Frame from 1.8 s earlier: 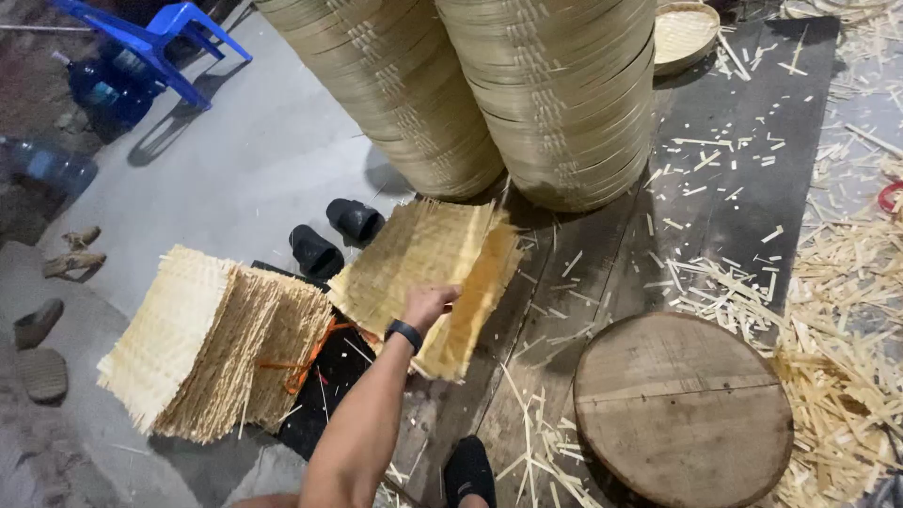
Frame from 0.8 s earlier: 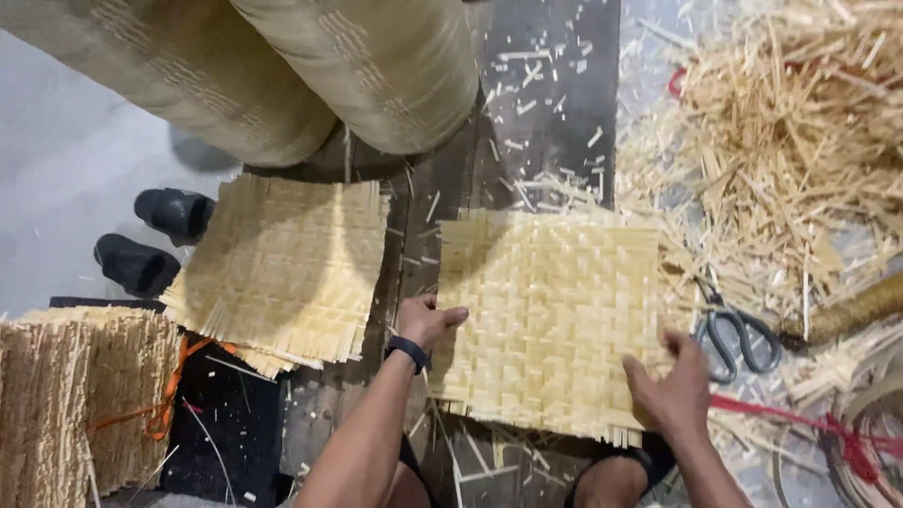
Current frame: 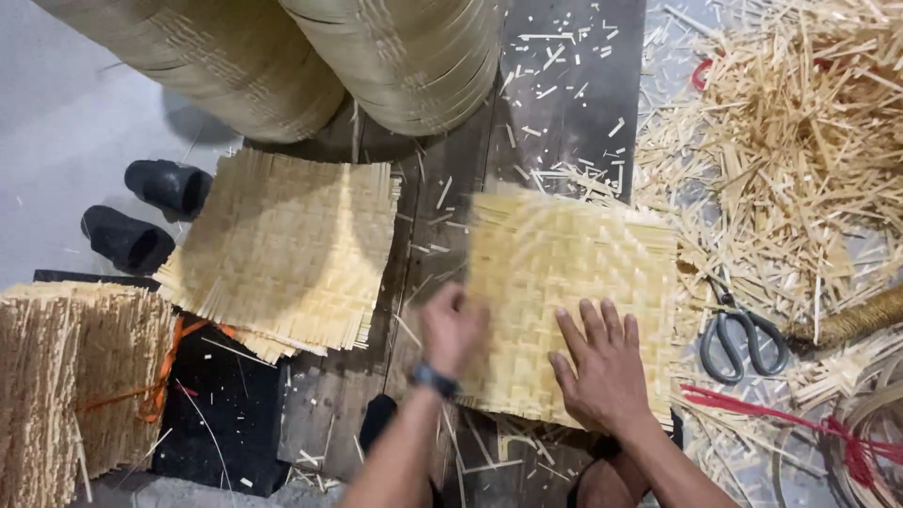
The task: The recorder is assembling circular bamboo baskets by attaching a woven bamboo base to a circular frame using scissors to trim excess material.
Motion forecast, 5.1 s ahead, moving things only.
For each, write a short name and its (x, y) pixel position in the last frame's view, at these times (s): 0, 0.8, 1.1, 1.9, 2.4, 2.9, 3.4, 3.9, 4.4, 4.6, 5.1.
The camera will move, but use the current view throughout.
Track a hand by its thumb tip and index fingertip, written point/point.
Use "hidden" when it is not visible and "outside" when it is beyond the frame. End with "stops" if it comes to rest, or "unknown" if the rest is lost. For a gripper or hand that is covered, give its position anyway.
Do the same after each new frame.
thin bamboo hoop: hidden outside outside outside outside (616, 263) (588, 343) (572, 319) (571, 314) (573, 321) (568, 314)
left hand: (489, 308)/(484, 304) (546, 397)/(557, 314) (536, 401)/(544, 328) (683, 278)/(657, 312) (590, 250)/(577, 349) (469, 233)/(494, 257) (448, 221)/(456, 249) (475, 290)/(467, 281) stops
right hand: (555, 354)/(564, 307) (809, 408)/(876, 386) outside outside (603, 328)/(658, 330) (874, 226)/(854, 168) (764, 277)/(749, 239) (666, 318)/(679, 285) (656, 314)/(670, 305) stops

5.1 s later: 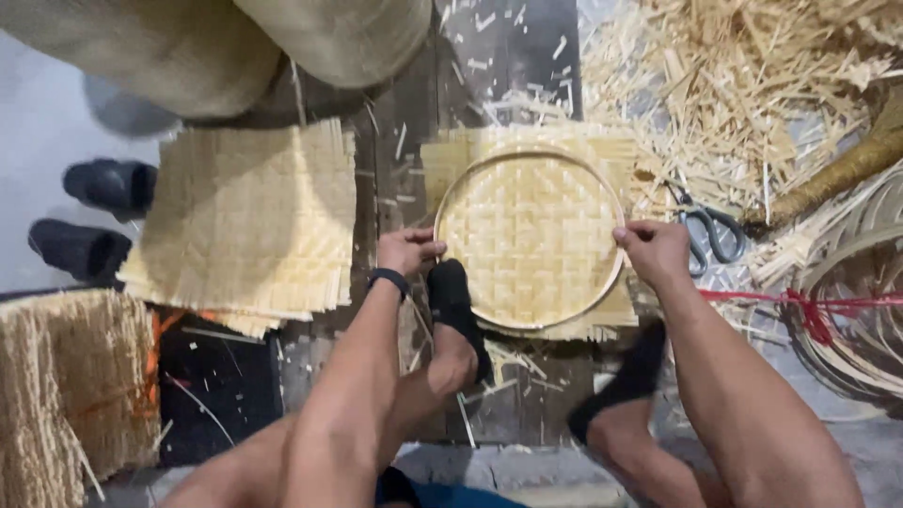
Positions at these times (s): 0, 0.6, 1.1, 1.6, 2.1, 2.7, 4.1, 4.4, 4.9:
square woven bamboo mat: (529, 233) (529, 233) (542, 237) (530, 243) (524, 245) (516, 262) (530, 263) (530, 263) (528, 270)
thin bamboo hoop: (529, 240) (542, 250) (540, 253) (531, 257) (524, 250) (517, 266) (529, 263) (529, 263) (526, 270)
large metal scissors: (703, 226) (703, 226) (703, 226) (703, 226) (703, 226) (703, 226) (677, 273) (656, 279) (632, 240)
left hand: (441, 244)/(436, 230) (517, 168)/(514, 146) (516, 162)/(521, 164) (510, 163)/(500, 177) (445, 181)/(439, 206) (415, 237)/(433, 246) (579, 278)/(558, 213) (578, 284)/(558, 218) (569, 296)/(564, 224)
right hand: (617, 233)/(625, 230) (494, 332)/(506, 278) (539, 170)/(539, 152) (579, 167)/(583, 189) (615, 164)/(615, 181) (606, 261)/(606, 258) (671, 305)/(683, 306) (641, 300)/(665, 285) (627, 261)/(648, 251)

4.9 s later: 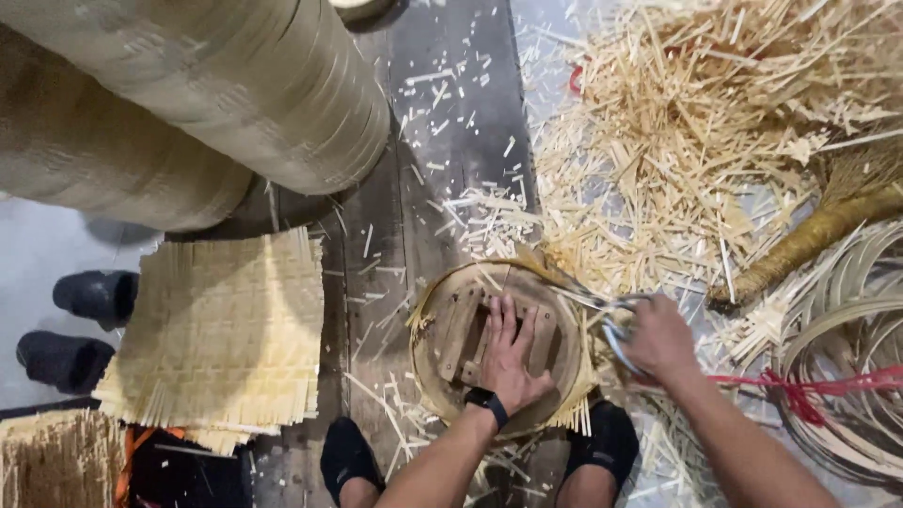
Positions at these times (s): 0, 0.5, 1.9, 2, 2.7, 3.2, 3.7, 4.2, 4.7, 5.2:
large metal scissors: (604, 310) (581, 292) (593, 293) (618, 299) (565, 288) (578, 296) (598, 304) (606, 307) (605, 297) (594, 292)
left hand: (547, 371)/(532, 301) (537, 394)/(549, 323) (540, 407)/(532, 338) (518, 411)/(530, 347) (545, 346)/(493, 292) (540, 385)/(520, 311) (527, 403)/(532, 325) (554, 373)/(503, 325) (536, 401)/(508, 332) (517, 417)/(521, 342)
right hand: (606, 326)/(629, 313) (597, 311)/(619, 296) (609, 302)/(625, 291) (626, 311)/(637, 302) (578, 306)/(606, 287) (584, 309)/(609, 301) (607, 310)/(630, 305) (613, 319)/(634, 313) (599, 318)/(627, 298) (601, 307)/(621, 293)

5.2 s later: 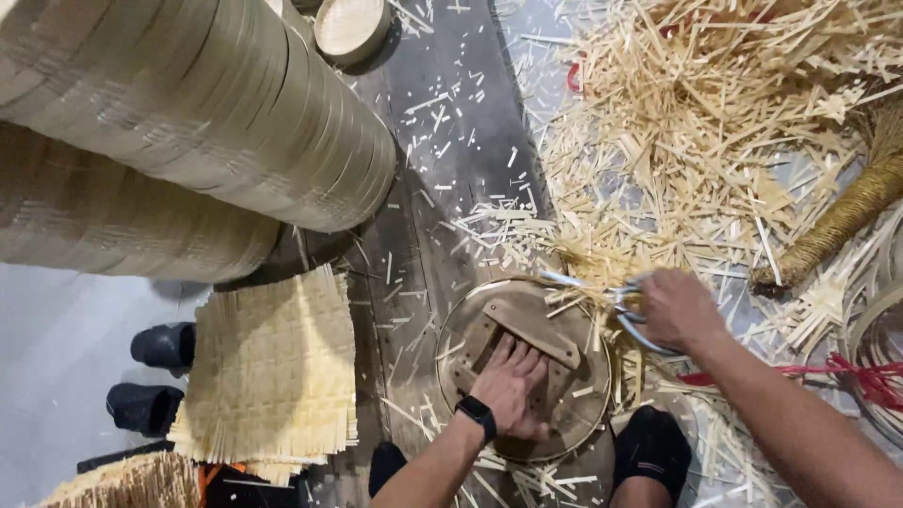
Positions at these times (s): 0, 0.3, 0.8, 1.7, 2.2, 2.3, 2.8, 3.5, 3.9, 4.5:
square woven bamboo mat: (523, 368) (523, 368) (512, 369) hidden hidden hidden (517, 377) (518, 359) (524, 361) (516, 346)
round wooden mold: (522, 368) (524, 368) (513, 370) (514, 372) (514, 372) (514, 372) (518, 376) (521, 358) (528, 358) (521, 342)
thin bamboo hoop: (522, 368) (524, 368) (513, 370) (515, 368) (515, 368) (515, 368) (517, 376) (520, 358) (526, 359) (519, 344)
large metal scissors: (614, 298) (627, 293) (624, 273) (692, 302) stops
tall stack of bamboo baskets: (198, 102) (198, 102) (198, 102) (183, 104) (212, 83) (215, 76) (247, 143) stops
left hand: (545, 433)/(543, 355) (520, 428)/(546, 367) (510, 403)/(512, 376) (366, 212)/(304, 239) (356, 189)/(293, 215) (359, 199)/(307, 208) (508, 282)/(509, 285) (451, 313)/(450, 313) (443, 363)/(439, 359) (489, 418)/(479, 410)
right hand: (624, 313)/(646, 296) (634, 317)/(653, 306) (635, 295)/(656, 282) unknown

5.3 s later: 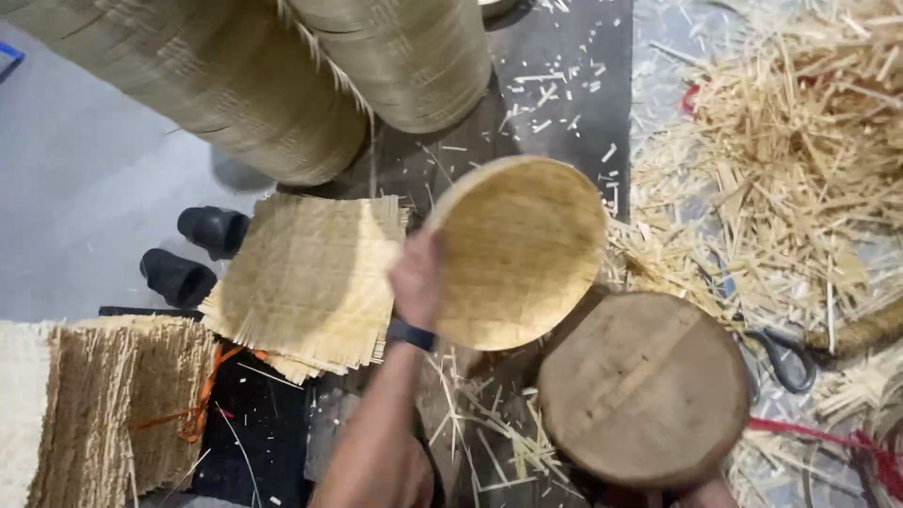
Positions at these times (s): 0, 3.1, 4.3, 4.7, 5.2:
square woven bamboo mat: (310, 279) (347, 268) (598, 325) (639, 361) (591, 331)
round wooden mold: (643, 391) (587, 329) (587, 329) (587, 329) hidden
left hand: (436, 241)/(441, 244) (389, 287)/(390, 280) (507, 321)/(499, 316) (601, 438)/(604, 431) (509, 324)/(501, 313)
right hand: (692, 382)/(658, 362) (681, 436)/(687, 437) (588, 376)/(596, 328) (597, 392)/(596, 344) (584, 384)/(591, 333)

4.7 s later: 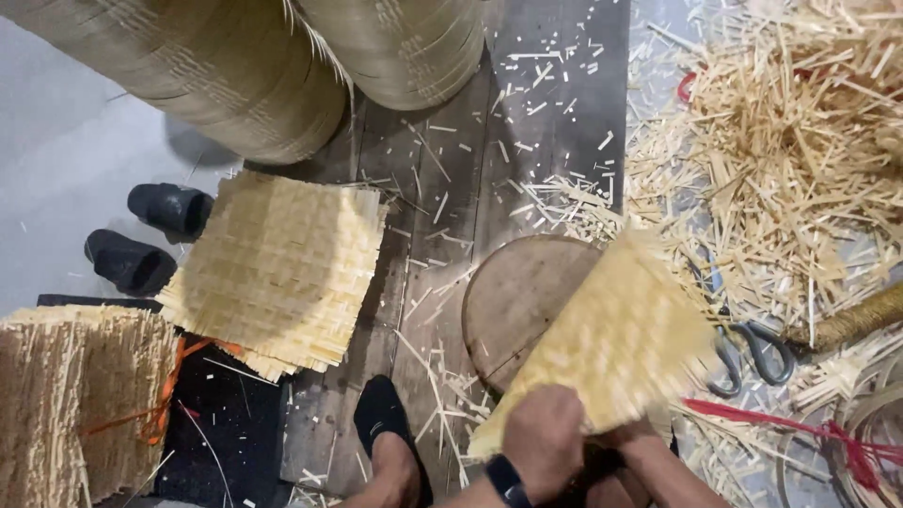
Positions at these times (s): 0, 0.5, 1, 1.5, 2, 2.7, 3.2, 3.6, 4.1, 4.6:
square woven bamboo mat: (607, 346) (556, 317) (595, 305) stops
thin bamboo hoop: hidden hidden outside outside outside outside outside outside (778, 299) outside
red plastic string: (840, 440) (840, 440) (840, 440) outside outside outside stops
left hand: (568, 422)/(572, 416) (471, 311)/(461, 300) (525, 381)/(544, 305) (529, 377)/(544, 307) (531, 371)/(546, 300) (531, 376)/(541, 307) (561, 375)/(573, 301) (682, 211)/(707, 220) (522, 223)/(540, 249) (620, 253)/(612, 299)
right hand: (560, 375)/(558, 328) (548, 369)/(554, 319) (764, 364)/(786, 349) (862, 429)/(857, 440) outside outside outside outside (881, 224)/(845, 231) (685, 258)/(751, 282)

